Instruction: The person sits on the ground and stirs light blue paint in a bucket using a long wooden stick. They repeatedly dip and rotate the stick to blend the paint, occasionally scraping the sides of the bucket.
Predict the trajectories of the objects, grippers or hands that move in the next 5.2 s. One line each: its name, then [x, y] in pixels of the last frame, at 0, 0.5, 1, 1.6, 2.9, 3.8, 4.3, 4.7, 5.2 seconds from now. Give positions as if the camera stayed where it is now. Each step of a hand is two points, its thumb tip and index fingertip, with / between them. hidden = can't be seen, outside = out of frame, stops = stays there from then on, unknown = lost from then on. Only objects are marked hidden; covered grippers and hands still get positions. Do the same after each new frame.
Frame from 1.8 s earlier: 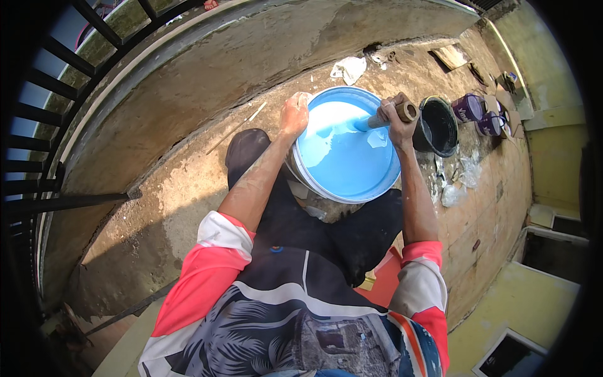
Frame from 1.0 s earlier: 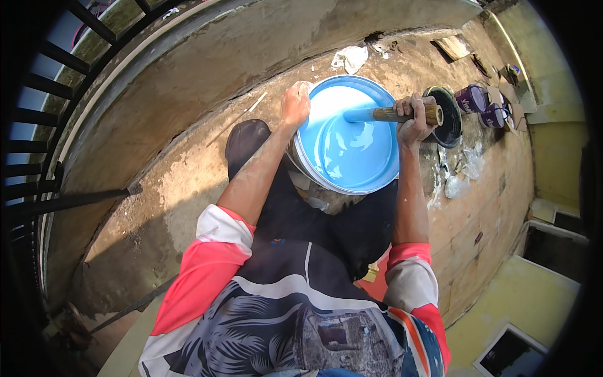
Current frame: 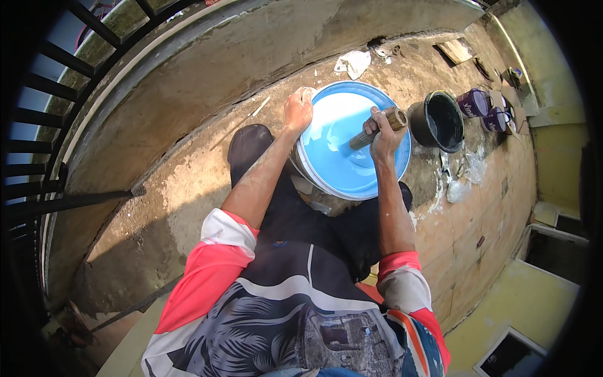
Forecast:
long wooden stirring stick: [369, 134] [365, 139] [377, 126] [382, 123] [372, 137] [361, 132] [373, 131] [349, 132] [364, 106]
right hand: [374, 111]/[382, 118] [360, 114]/[369, 121] [373, 98]/[380, 107] [383, 99]/[387, 108] [369, 113]/[375, 120] [365, 108]/[372, 116] [368, 105]/[374, 113] [346, 110]/[355, 116] [366, 86]/[371, 94]

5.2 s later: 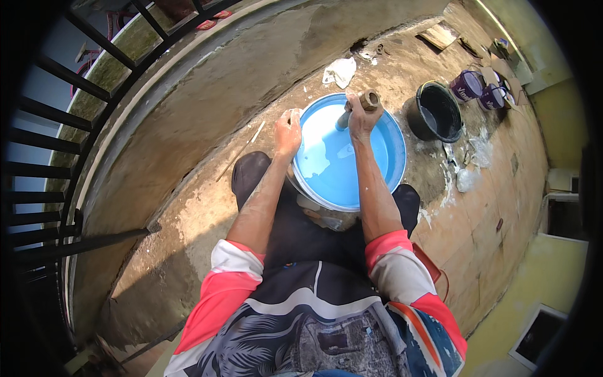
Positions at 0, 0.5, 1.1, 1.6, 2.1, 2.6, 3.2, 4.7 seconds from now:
long wooden stirring stick: [350, 114] [369, 126] [379, 131] [328, 105] [373, 174] [349, 111] [386, 132] [371, 160]
right hand: [348, 94]/[355, 101] [366, 101]/[371, 110] [370, 106]/[376, 111] [324, 83]/[330, 88] [367, 158]/[376, 166] [351, 91]/[356, 95] [383, 112]/[387, 118] [364, 142]/[371, 145]

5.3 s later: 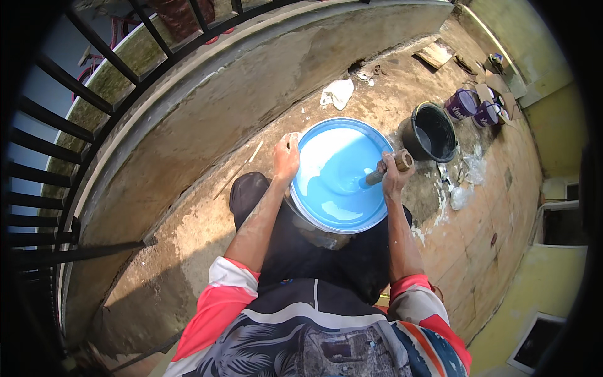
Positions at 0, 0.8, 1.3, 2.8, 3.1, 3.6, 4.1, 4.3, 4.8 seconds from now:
long wooden stirring stick: [379, 173] [338, 157] [374, 129] [319, 183] [386, 175] [329, 139] [388, 154] [360, 128] [381, 180]
right hand: [381, 152]/[387, 156] [340, 136]/[348, 140] [368, 111]/[373, 115] [301, 174]/[311, 175] [378, 160]/[383, 166] [312, 136]/[322, 139] [384, 134]/[388, 140] [357, 110]/[361, 116] [369, 169]/[375, 175]

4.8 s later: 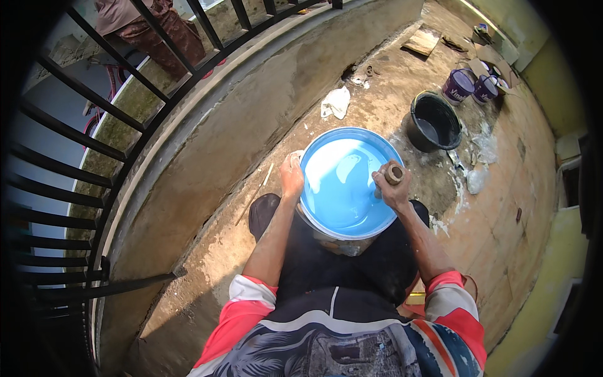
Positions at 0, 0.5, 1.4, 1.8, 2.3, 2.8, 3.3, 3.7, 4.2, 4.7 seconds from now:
long wooden stirring stick: [387, 181] [330, 160] [367, 157] [370, 155] [373, 150] [344, 205] [370, 128] [311, 182] [389, 162] [322, 164]
right hand: [374, 173]/[380, 177] [315, 164]/[323, 165] [361, 144]/[369, 148] [357, 142]/[364, 147] [361, 137]/[367, 140] [324, 203]/[334, 204] [360, 115]/[363, 120] [293, 186]/[304, 185] [377, 150]/[383, 154] [307, 172]/[315, 171]

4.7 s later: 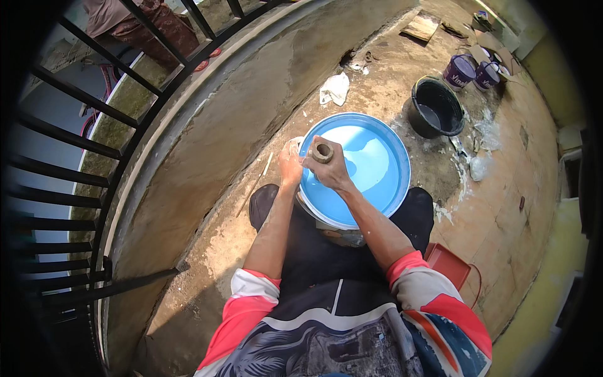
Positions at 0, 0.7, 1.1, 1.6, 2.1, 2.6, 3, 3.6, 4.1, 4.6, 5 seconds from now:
long wooden stirring stick: [322, 152] [351, 141] [363, 143] [342, 152] [358, 136] [379, 129] [326, 166] [385, 122] [322, 197] [388, 133] [308, 152]
right hand: [307, 161]/[315, 159] [346, 126]/[355, 131] [359, 127]/[367, 131] [332, 141]/[340, 143] [348, 121]/[356, 127] [367, 115]/[374, 120] [308, 171]/[319, 171] [377, 105]/[382, 109] [303, 200]/[314, 197] [378, 117]/[385, 121] [297, 159]/[306, 157]

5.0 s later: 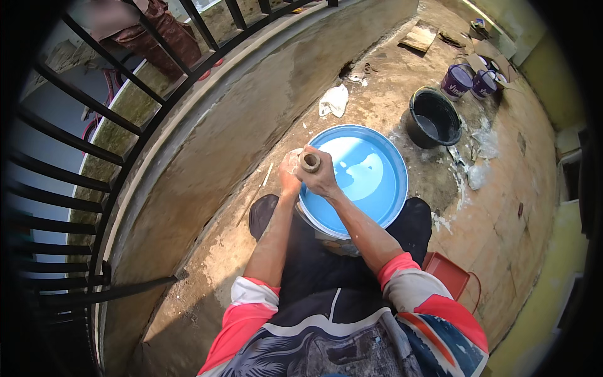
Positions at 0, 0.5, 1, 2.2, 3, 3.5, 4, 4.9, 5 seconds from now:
long wooden stirring stick: [310, 162] [394, 158] [317, 171] [380, 151] [395, 163] [439, 154] [442, 135] [444, 120] [444, 120]
right hand: [299, 169]/[308, 167] [379, 152]/[386, 155] [303, 178]/[314, 176] [381, 131]/[387, 135] [394, 139]/[402, 139] [517, 111]/[517, 118] [538, 91]/[536, 100] [527, 53]/[518, 44] [527, 53]/[520, 45]

